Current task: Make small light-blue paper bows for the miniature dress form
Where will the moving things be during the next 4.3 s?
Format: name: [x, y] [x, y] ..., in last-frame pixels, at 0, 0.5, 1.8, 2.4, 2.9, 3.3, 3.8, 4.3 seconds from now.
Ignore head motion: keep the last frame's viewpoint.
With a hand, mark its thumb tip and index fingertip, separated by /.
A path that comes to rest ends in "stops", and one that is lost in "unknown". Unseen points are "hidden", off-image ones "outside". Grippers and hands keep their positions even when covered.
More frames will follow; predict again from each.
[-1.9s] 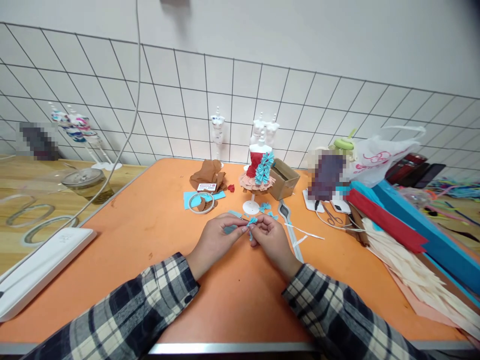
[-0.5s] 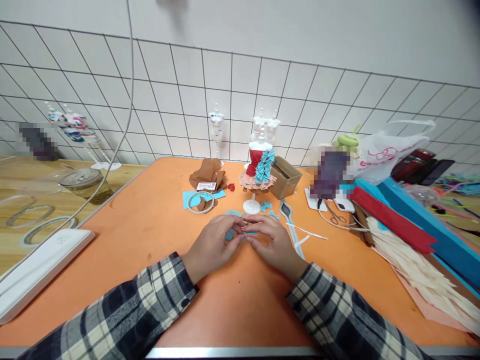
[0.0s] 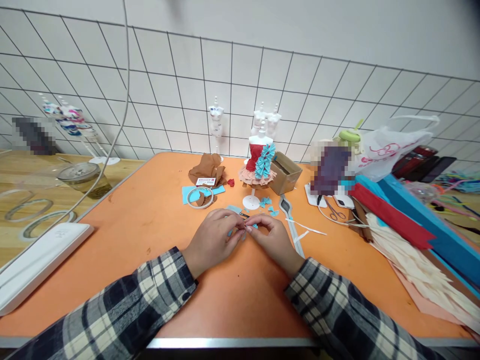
left hand: [242, 230]/[244, 229] [239, 246]/[241, 254] [243, 225]/[235, 226] [249, 227]/[248, 227] [244, 223]/[245, 225] [247, 224]/[247, 228] [246, 226]/[247, 229] [244, 233]/[248, 233]
right hand: [247, 227]/[247, 227] [249, 238]/[248, 223] [245, 230]/[245, 224] [247, 227]/[249, 224] [246, 227]/[249, 225] [248, 226]/[249, 223] [247, 229]/[249, 227] [245, 230]/[250, 230]

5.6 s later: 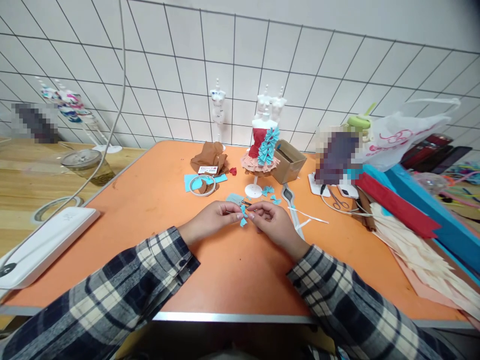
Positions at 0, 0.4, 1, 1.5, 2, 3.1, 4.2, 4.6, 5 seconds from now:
small light-blue paper bow: [243, 216] [243, 214] [237, 205] [238, 203] [239, 205] [236, 205] [236, 208] stops
small metal thread snips: [247, 203] [247, 203] [244, 199] [257, 194] [255, 205] [252, 209] stops
pale blue rectangular paper piece: [234, 199] [234, 199] [234, 199] [243, 204] [242, 203] [240, 204] [239, 198] stops
left hand: [247, 216]/[243, 222] [247, 216]/[243, 222] [236, 203]/[240, 202] [241, 212]/[239, 203] [238, 205]/[235, 201] [236, 201]/[233, 192] [238, 207]/[232, 194] stops
right hand: [248, 214]/[248, 210] [248, 216]/[249, 217] [247, 204]/[246, 201] [261, 201]/[257, 198] [254, 210]/[253, 204] [252, 216]/[250, 207] [246, 217]/[247, 209] stops

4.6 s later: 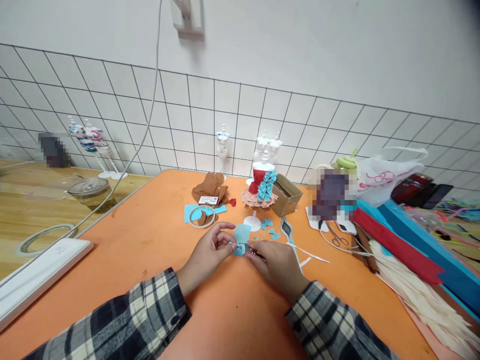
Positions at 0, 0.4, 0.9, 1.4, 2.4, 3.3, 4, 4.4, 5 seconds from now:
small metal thread snips: [253, 251] [255, 251] [256, 252] [258, 248] hidden [255, 248] [257, 246] [260, 243] [247, 247]
left hand: [239, 245]/[234, 230] [238, 245]/[233, 230] [238, 245]/[233, 229] [237, 242]/[232, 227] [244, 253]/[239, 238] [242, 250]/[240, 236] [242, 256]/[249, 257] [240, 250]/[244, 254] [239, 243]/[242, 249]
right hand: [247, 255]/[248, 248] [247, 255]/[247, 248] [247, 254]/[247, 249] [250, 251]/[251, 242] [246, 255]/[241, 252] [248, 250]/[246, 249] [256, 250]/[252, 244] [263, 247]/[269, 248] [251, 250]/[250, 252]

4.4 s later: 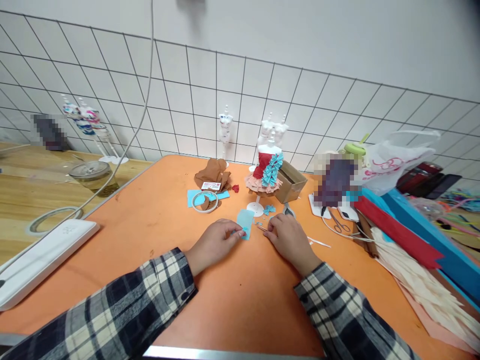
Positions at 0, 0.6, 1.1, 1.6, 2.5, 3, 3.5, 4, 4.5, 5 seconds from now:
small light-blue paper bow: [245, 233] [243, 229] [240, 222] [241, 228] hidden hidden hidden hidden hidden hidden
small metal thread snips: [263, 228] [250, 230] [251, 228] [242, 224] [229, 219] [227, 221] [231, 215] [254, 246] [261, 214] [250, 223]
pale blue rectangular paper piece: [245, 223] [244, 225] [256, 295] [242, 257] [224, 210] [223, 212] [225, 211] [233, 212] stops
left hand: [243, 233]/[247, 238] [243, 227]/[245, 232] [241, 223]/[243, 229] [241, 230]/[243, 238] [204, 200]/[204, 205] [206, 191]/[207, 196] [203, 190]/[205, 194] [204, 190]/[205, 194] [218, 200]/[219, 209] [236, 219]/[236, 230]
right hand: [265, 231]/[271, 232] [254, 233]/[253, 235] [256, 230]/[253, 235] [241, 231]/[242, 228] [237, 222]/[226, 217] [234, 224]/[225, 220] [237, 215]/[224, 207] [255, 261]/[254, 245] [262, 216]/[256, 207] [254, 224]/[252, 234]

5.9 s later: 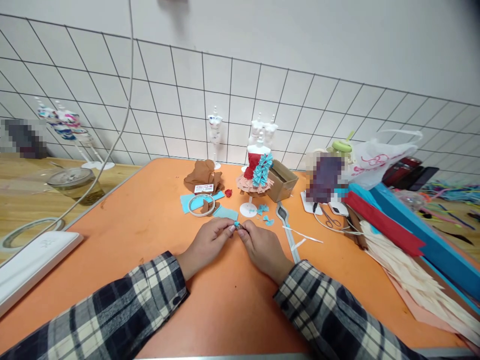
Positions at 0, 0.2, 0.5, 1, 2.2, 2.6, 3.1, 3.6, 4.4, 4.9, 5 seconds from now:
small metal thread snips: [241, 227] [242, 228] [242, 230] [240, 229] [251, 224] [254, 228] [254, 229] [259, 225] [246, 231] stops
left hand: [234, 227]/[236, 233] [236, 229]/[238, 235] [236, 229]/[237, 236] [234, 227]/[236, 232] [237, 223]/[238, 221] [241, 235]/[238, 234] [238, 233]/[240, 233] [234, 225]/[235, 227] [237, 226]/[236, 229] stops
right hand: [240, 230]/[243, 235] [240, 232]/[243, 237] [239, 233]/[241, 238] [240, 232]/[241, 238] [240, 227]/[241, 229] [237, 237]/[234, 223] [242, 232]/[241, 231] [250, 224]/[247, 228] [240, 233]/[242, 240] stops

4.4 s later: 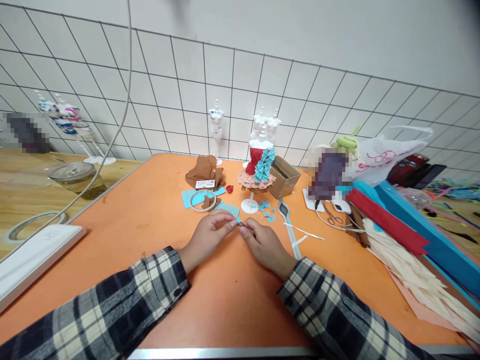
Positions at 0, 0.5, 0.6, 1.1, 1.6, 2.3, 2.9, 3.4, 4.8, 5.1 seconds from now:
small light-blue paper bow: [239, 223] [241, 224] [240, 224] [241, 224] [241, 225] [234, 217] [239, 230] [241, 233] [239, 227] [242, 230]
small metal thread snips: [247, 227] [247, 229] [247, 229] [246, 227] [246, 228] [254, 228] [259, 225] hidden hidden hidden
left hand: [238, 222]/[237, 225] [238, 224]/[238, 228] [238, 224]/[238, 228] [239, 225]/[239, 229] [239, 225]/[239, 230] [234, 215]/[237, 220] [243, 225]/[239, 224] [245, 230]/[241, 231] [241, 223]/[238, 223] [245, 229]/[240, 229]
right hand: [241, 229]/[243, 236] [240, 230]/[243, 237] [239, 230]/[244, 238] [240, 229]/[245, 239] [240, 229]/[247, 240] [249, 229]/[250, 226] [246, 226]/[244, 227] [245, 230]/[246, 231] [243, 226]/[244, 229] [243, 229]/[241, 232]

